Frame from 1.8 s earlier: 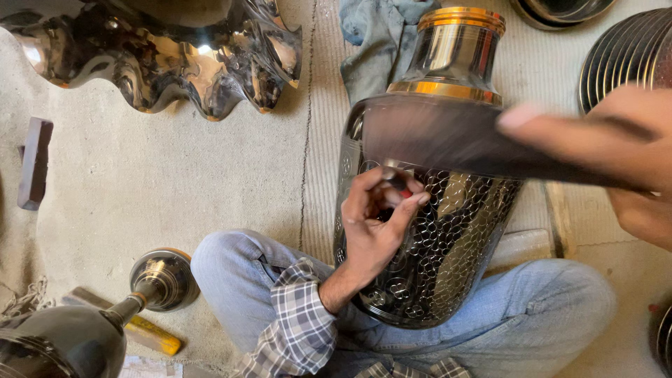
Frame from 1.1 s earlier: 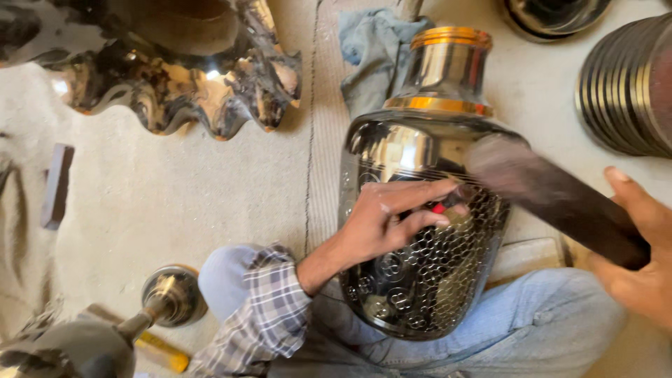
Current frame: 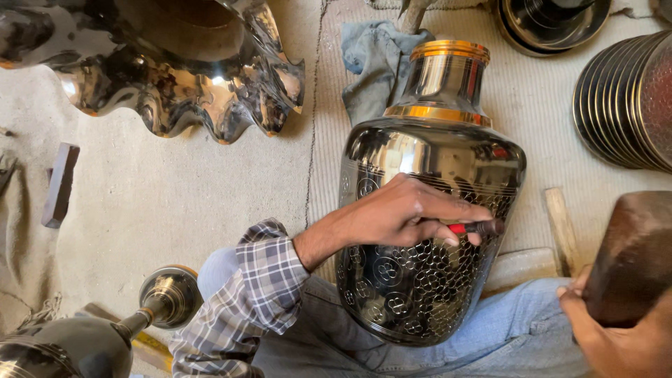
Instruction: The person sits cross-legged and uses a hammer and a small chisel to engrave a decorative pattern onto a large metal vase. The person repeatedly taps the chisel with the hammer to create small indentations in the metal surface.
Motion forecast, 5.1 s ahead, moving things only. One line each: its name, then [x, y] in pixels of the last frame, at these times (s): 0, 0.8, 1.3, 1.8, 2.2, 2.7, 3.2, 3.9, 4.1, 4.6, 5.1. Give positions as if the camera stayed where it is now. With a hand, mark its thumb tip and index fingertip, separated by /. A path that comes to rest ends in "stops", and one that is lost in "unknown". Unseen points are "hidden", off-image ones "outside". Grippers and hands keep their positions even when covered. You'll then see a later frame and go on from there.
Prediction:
dark wooden mallet stick: [632, 257] [647, 326] [627, 328] [601, 342] [594, 350] [589, 350] outside [633, 258] [553, 234] [489, 181] [519, 189]
small chisel with red band: [469, 228] [394, 188] [352, 267] [367, 238] [395, 219] [452, 239] [467, 257] [450, 244] [443, 243] [400, 231] [420, 231]
left hand: [450, 232]/[492, 214] [390, 204]/[400, 180] [361, 282]/[358, 258] [345, 250]/[360, 236] [399, 232]/[404, 204] [448, 249]/[480, 223] [442, 252]/[492, 255] [438, 249]/[466, 228] [442, 251]/[458, 222] [413, 242]/[398, 206] [433, 246]/[424, 207]
right hand: [567, 285]/[596, 273] [575, 313]/[590, 321] [540, 344]/[556, 345] [524, 368]/[554, 350] [513, 364]/[528, 364] [520, 366]/[549, 359] [567, 359]/outside [565, 312]/[602, 270] [575, 291]/[580, 245] [566, 230]/[515, 182] [590, 227]/[559, 175]

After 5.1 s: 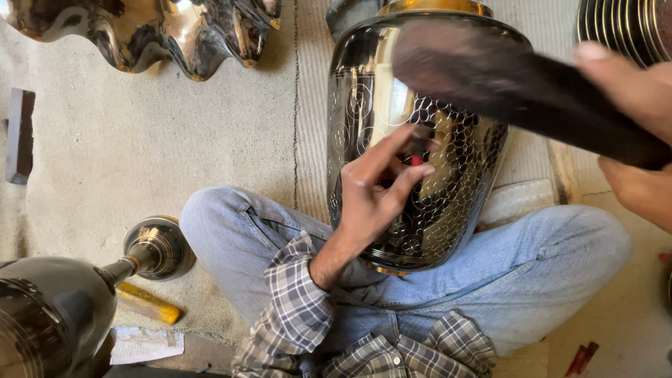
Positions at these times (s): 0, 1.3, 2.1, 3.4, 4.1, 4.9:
dark wooden mallet stick: [525, 92] [547, 165] [483, 144] [527, 167] [451, 115] [556, 179]
small chisel with red band: [417, 152] [440, 169] [388, 178] [440, 181] [380, 180] [449, 188]
left hand: [431, 169]/[420, 124] [432, 172]/[453, 150] [403, 176]/[380, 145] [434, 189]/[455, 163] [400, 186]/[374, 154] [445, 198]/[468, 172]
right hand: [600, 127]/[572, 64] [562, 230]/[586, 162] [596, 148]/[494, 119] [556, 237]/[576, 166] [577, 139]/[475, 105] [565, 239]/[575, 182]

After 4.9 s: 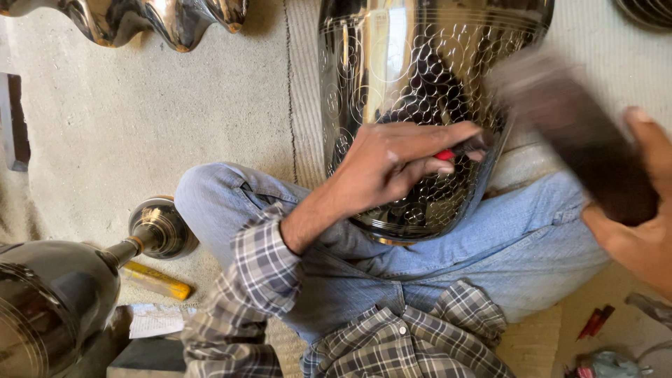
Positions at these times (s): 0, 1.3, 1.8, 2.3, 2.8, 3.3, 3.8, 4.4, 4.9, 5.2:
dark wooden mallet stick: [575, 136] [467, 114] [600, 54] [592, 128] [550, 190] [533, 115] [481, 130] outside [555, 169] [572, 224]
small chisel with red band: [454, 152] [390, 157] [413, 151] [450, 157] [469, 184] [424, 150] [389, 160] [415, 153] [466, 176] [469, 197]
left hand: [450, 163]/[475, 132] [403, 160]/[377, 126] [423, 157]/[414, 121] [443, 172]/[465, 139] [435, 180]/[482, 172] [417, 161]/[423, 124] [402, 165]/[374, 127] [422, 164]/[419, 128] [452, 179]/[491, 166] [443, 195]/[493, 191]
right hand: [583, 202]/[597, 138] [576, 107]/[469, 72] [600, 131]/[585, 38] [569, 216]/[631, 131] [550, 240]/[601, 199] [579, 178]/[568, 117] [567, 143]/[495, 85] [600, 173]/[594, 102] [550, 235]/[592, 175] [519, 264]/[567, 229]

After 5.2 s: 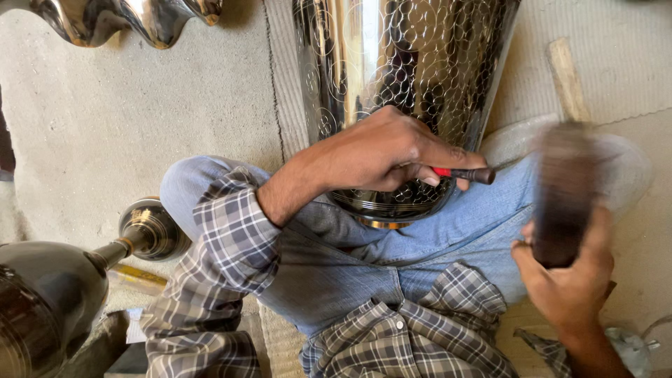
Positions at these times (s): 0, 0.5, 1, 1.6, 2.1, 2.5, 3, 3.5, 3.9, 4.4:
dark wooden mallet stick: [565, 196] [535, 205] [549, 211] [570, 224] [562, 228] [555, 223] [569, 267] [620, 214] [620, 209] [652, 209]
small chisel with red band: [458, 173] [426, 147] hidden hidden hidden hidden [359, 150] [417, 124] [436, 137] [450, 149]
left hand: [432, 174]/[481, 164] [421, 151]/[459, 135] [181, 278]/[116, 277] [208, 142]/[174, 117] [236, 187]/[198, 164] [276, 233]/[231, 210] [341, 162]/[354, 143] [420, 147]/[423, 95] [422, 151]/[457, 108] [433, 160]/[472, 131]
right hand: [515, 241]/[560, 201] [509, 247]/[576, 209] [505, 245]/[564, 187] [515, 260]/[591, 202] [506, 262]/[578, 207] [504, 262]/[560, 213] [578, 252]/[575, 259] [523, 252]/[534, 256] [527, 246]/[551, 241] [561, 230]/[622, 215]

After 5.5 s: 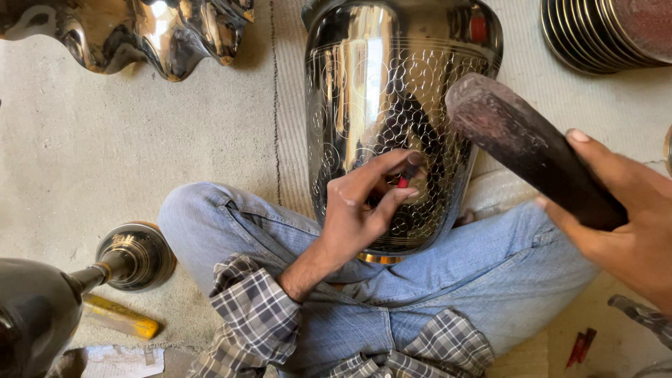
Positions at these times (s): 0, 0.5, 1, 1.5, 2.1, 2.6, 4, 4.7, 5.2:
dark wooden mallet stick: [533, 150] [551, 168] [516, 244] [550, 266] [590, 319] [551, 233] [541, 247] [507, 194] [505, 88]
small chisel with red band: [407, 175] [428, 185] [452, 217] [458, 211] [448, 216] [437, 194] [444, 202] [417, 193] [367, 197]
left hand: [412, 187]/[409, 146] [421, 195]/[437, 168] [431, 221]/[476, 211] [432, 212]/[475, 211] [429, 221]/[472, 210] [420, 204]/[449, 185] [420, 209]/[460, 194] [410, 196]/[430, 170] [381, 199]/[364, 175]
right hand: [554, 206]/[582, 148] [548, 237]/[572, 176] [503, 287]/[560, 249] [497, 294]/[566, 274] [528, 295]/[635, 297] [503, 278]/[568, 242] [500, 279]/[551, 250] [546, 236]/[556, 173] [555, 166]/[554, 77]

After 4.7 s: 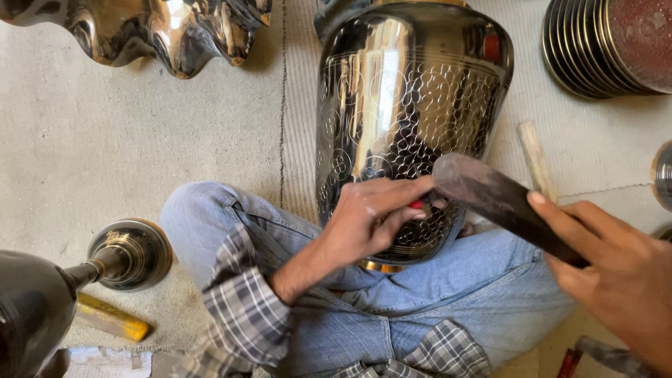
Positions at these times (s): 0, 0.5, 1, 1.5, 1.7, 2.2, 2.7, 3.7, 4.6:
dark wooden mallet stick: [509, 208] [514, 105] [426, 205] [411, 199] [380, 215] [417, 196] [526, 208] [536, 163] [396, 164]
small chisel with red band: [423, 203] [373, 204] hidden hidden hidden hidden [420, 208] [396, 205] [358, 208]
left hand: [415, 205]/[438, 180] [387, 207]/[372, 182] [387, 224]/[363, 213] [384, 228]/[345, 208] [373, 240]/[362, 217] [384, 219]/[363, 208] [420, 220]/[432, 191] [400, 213]/[398, 184] [374, 212]/[345, 195]
right hand: [545, 250]/[559, 190] [559, 182]/[565, 97] [535, 216]/[429, 191] [500, 214]/[406, 188] [495, 215]/[395, 189] [547, 224]/[430, 180] [558, 251]/[567, 194] [557, 223]/[542, 180] [513, 165]/[396, 149]

